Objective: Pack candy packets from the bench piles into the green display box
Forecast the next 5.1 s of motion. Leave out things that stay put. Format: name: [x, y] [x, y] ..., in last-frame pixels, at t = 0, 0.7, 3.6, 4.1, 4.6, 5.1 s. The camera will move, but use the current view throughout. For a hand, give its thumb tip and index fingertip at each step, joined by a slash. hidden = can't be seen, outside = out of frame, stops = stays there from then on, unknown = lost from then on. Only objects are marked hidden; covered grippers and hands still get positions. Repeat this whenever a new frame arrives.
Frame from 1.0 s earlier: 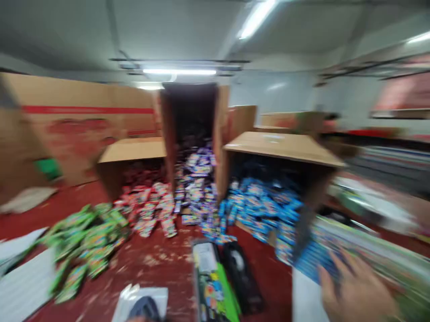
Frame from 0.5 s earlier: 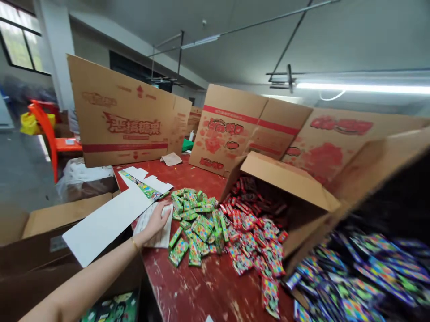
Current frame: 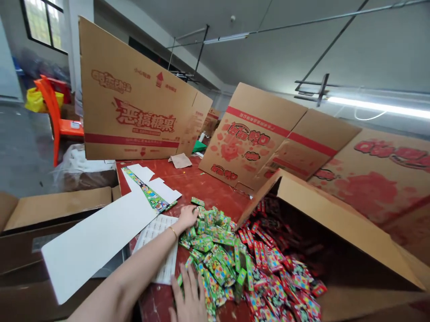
pile of green candy packets: [214, 250] [227, 277] [235, 285] [235, 306] outside outside
left hand: [201, 211]/[199, 207] [226, 294]/[218, 270] [235, 220]/[230, 214] [222, 237]/[216, 228] [202, 308]/[202, 263] outside/[206, 302]
right hand: [175, 300]/[174, 277] outside unknown

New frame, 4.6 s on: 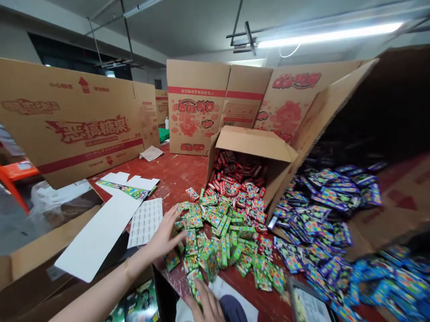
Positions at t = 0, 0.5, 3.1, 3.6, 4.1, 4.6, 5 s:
red candy packet with loose flap: hidden hidden hidden [223, 205] outside outside outside
left hand: [187, 236]/[183, 214] [199, 280]/[192, 233] unknown

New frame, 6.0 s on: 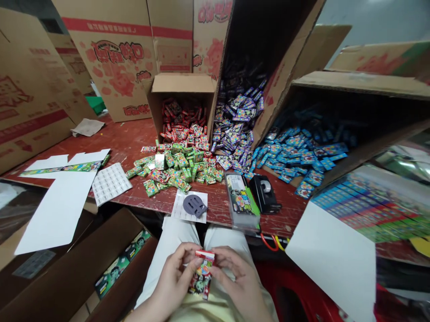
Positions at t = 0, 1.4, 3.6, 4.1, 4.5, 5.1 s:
red candy packet: [148, 148] [148, 148] [153, 151] [147, 136] hidden hidden

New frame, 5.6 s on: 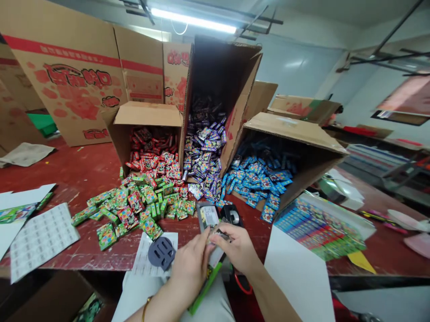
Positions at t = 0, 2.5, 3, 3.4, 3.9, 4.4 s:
green and black display pack: [210, 264] hidden hidden hidden [170, 289] [178, 296]
blue candy packet: hidden hidden [237, 194] [239, 193] [196, 222] [193, 246]
right hand: [212, 234]/[213, 241] [253, 184]/[256, 184] [236, 194]/[237, 188] [237, 193]/[237, 191] [200, 215]/[201, 209] [186, 233]/[185, 239]

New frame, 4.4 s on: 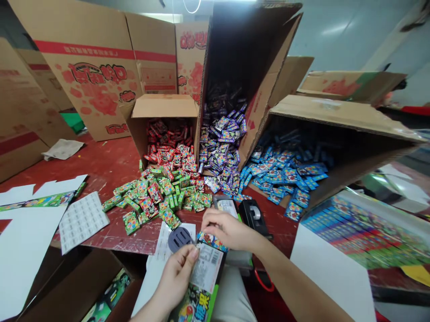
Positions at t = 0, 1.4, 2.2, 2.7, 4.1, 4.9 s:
green and black display pack: [200, 288] [171, 253] [189, 263] [186, 271] [187, 288] [188, 297]
red candy packet: hidden hidden hidden hidden [202, 227] [202, 241]
left hand: [197, 248]/[199, 263] [163, 230]/[167, 227] [184, 239]/[191, 240] [183, 240]/[191, 245] [185, 247]/[192, 248] [185, 252]/[193, 252]
right hand: [206, 227]/[204, 233] [205, 197]/[205, 195] [198, 213]/[198, 208] [195, 222]/[191, 218] [208, 222]/[212, 213] [181, 234]/[180, 218]

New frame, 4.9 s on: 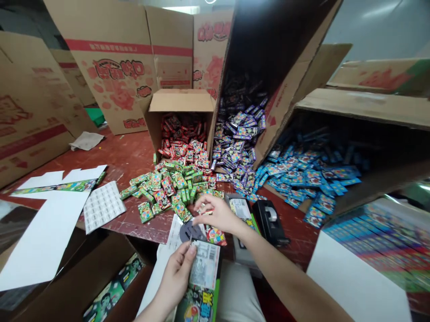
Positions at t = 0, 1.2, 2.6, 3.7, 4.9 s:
green and black display pack: [200, 288] [189, 281] [189, 281] [189, 285] [188, 291]
red candy packet: [215, 236] [192, 236] hidden hidden hidden
green candy packet: hidden [203, 212] [196, 227] [191, 234] hidden
left hand: [198, 245]/[205, 245] [185, 244]/[178, 222] [195, 244]/[179, 232] [197, 251]/[181, 223] [190, 251]/[191, 247]
right hand: [194, 227]/[193, 212] [203, 240]/[206, 232] [204, 226]/[200, 223] [195, 231]/[193, 228] [197, 250]/[192, 248]

